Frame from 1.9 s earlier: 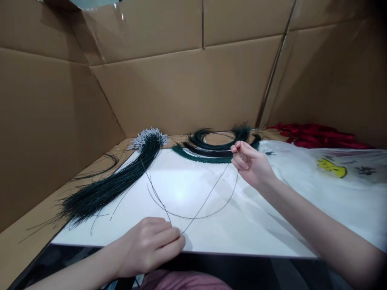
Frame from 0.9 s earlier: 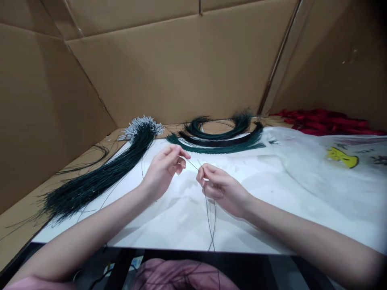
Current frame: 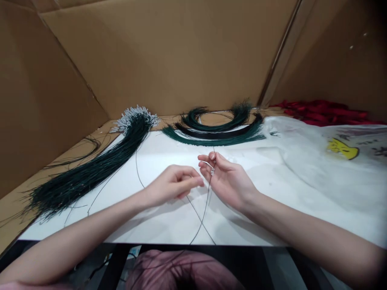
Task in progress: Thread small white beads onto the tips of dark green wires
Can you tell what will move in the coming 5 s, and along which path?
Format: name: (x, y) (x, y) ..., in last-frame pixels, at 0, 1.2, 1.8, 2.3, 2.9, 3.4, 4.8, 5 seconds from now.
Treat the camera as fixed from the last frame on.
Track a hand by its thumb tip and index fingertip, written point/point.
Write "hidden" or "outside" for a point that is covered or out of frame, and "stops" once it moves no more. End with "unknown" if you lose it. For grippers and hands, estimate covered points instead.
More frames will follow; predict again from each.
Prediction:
thin dark green wire: (203, 221) (147, 227) (155, 227) (151, 221) (153, 221) (170, 221) (174, 222) (175, 222)
small white beads: (212, 171) hidden (196, 187) (196, 182) (194, 181) (200, 176) (195, 179) (196, 177)
left hand: (202, 178)/(199, 187) (180, 186)/(162, 193) (186, 187)/(171, 198) (176, 182)/(162, 192) (175, 181)/(167, 191) (184, 176)/(177, 178) (187, 182)/(190, 185) (188, 182)/(190, 185)
right hand: (212, 152)/(215, 159) (194, 187)/(186, 176) (192, 192)/(194, 194) (194, 189)/(193, 185) (194, 184)/(194, 184) (200, 175)/(200, 182) (199, 176)/(198, 183) (199, 176)/(198, 184)

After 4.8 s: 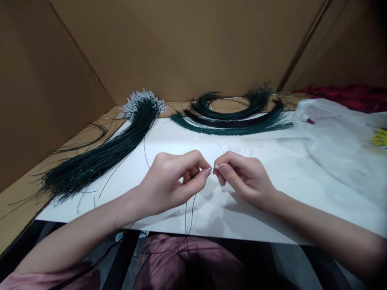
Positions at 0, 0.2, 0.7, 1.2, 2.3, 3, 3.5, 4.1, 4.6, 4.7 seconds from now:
thin dark green wire: (192, 216) (192, 216) (195, 220) stops

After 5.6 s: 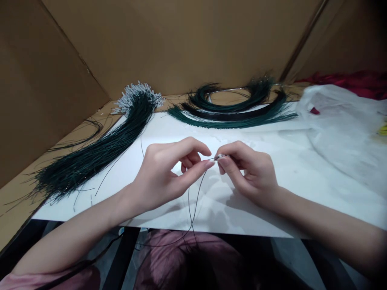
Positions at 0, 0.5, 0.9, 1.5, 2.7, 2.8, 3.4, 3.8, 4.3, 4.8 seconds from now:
small white beads: (220, 157) (218, 158) (221, 160) (222, 159) (216, 156) (216, 157) (219, 161) (218, 161) (215, 162) (214, 163)
left hand: (210, 166)/(209, 156) (207, 164)/(205, 165) (206, 167)/(208, 168) (206, 167)/(210, 168) (206, 164)/(206, 166) (206, 164)/(206, 166) (205, 168)/(211, 170) (204, 166)/(208, 170) stops
right hand: (219, 159)/(218, 163) (218, 159)/(217, 163) (219, 159)/(217, 166) (218, 162)/(220, 163) (218, 156)/(219, 162) (219, 155)/(219, 162) (221, 151)/(220, 166) (221, 152)/(222, 169) (217, 156)/(221, 171) (215, 156)/(218, 174)

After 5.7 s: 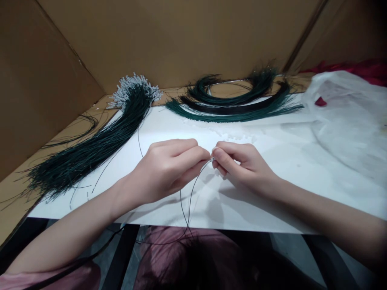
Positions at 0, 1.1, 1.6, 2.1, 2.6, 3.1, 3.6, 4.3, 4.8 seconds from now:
small white beads: (213, 159) (217, 153) (213, 156) (215, 155) (216, 156) (214, 158) (216, 151) (210, 154) (210, 156)
left hand: (201, 161)/(205, 164) (206, 157)/(204, 163) (207, 158)/(206, 164) (204, 160)/(203, 162) (205, 161)/(207, 163) (206, 163)/(204, 165) (203, 160)/(200, 162) (210, 164)/(218, 148) (209, 162)/(217, 157)
right hand: (212, 151)/(219, 170) (217, 147)/(221, 164) (214, 155)/(218, 163) (214, 157)/(218, 162) (214, 159)/(218, 165) (210, 162)/(215, 164) (216, 154)/(221, 155) (213, 155)/(217, 160) (217, 156)/(216, 159)

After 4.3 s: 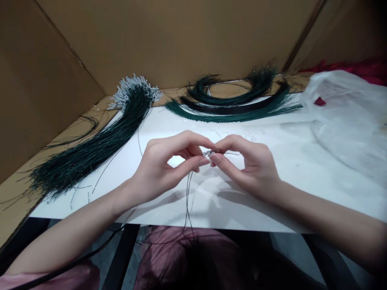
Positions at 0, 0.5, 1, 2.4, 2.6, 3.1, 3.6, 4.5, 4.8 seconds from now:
small white beads: (208, 154) (209, 155) (209, 156) (210, 158) (210, 158) (208, 157) (201, 148) (212, 154) (212, 154)
left hand: (208, 163)/(216, 147) (207, 162)/(216, 156) (207, 163)/(217, 156) (205, 165)/(216, 158) (206, 166)/(217, 158) (204, 165)/(217, 158) (201, 157)/(213, 147) (202, 160)/(217, 159) (203, 161)/(217, 160)
right hand: (212, 155)/(215, 159) (215, 155)/(215, 159) (214, 158)/(214, 159) (217, 157)/(217, 161) (216, 158)/(216, 162) (217, 156)/(217, 163) (225, 147)/(223, 155) (217, 152)/(214, 158) (218, 152)/(214, 159)

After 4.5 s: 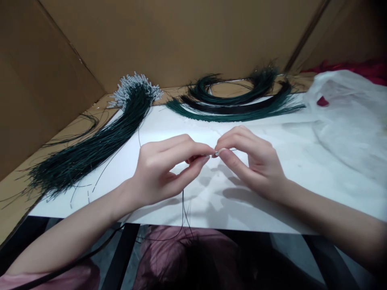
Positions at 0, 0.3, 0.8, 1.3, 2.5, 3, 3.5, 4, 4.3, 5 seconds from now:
thin dark green wire: (183, 206) (184, 206) (184, 206) (183, 207) (183, 208) (184, 207) (182, 204) (183, 204) (184, 206) (176, 205)
small white beads: (215, 154) (215, 154) (216, 156) (220, 155) (218, 156) (210, 155) (211, 155) (208, 153) (205, 159) (200, 155)
left hand: (205, 159)/(220, 159) (206, 160)/(220, 159) (207, 160)/(220, 160) (202, 160)/(218, 162) (200, 160)/(215, 162) (201, 163)/(219, 153) (193, 161)/(210, 157) (193, 159)/(205, 155) (213, 171)/(211, 157) (207, 160)/(202, 162)
right hand: (220, 151)/(217, 158) (221, 152)/(217, 159) (216, 159)/(219, 162) (219, 157)/(220, 161) (216, 157)/(218, 160) (218, 154)/(218, 157) (216, 155)/(218, 158) (218, 151)/(220, 155) (216, 154)/(218, 160) (218, 152)/(222, 159)

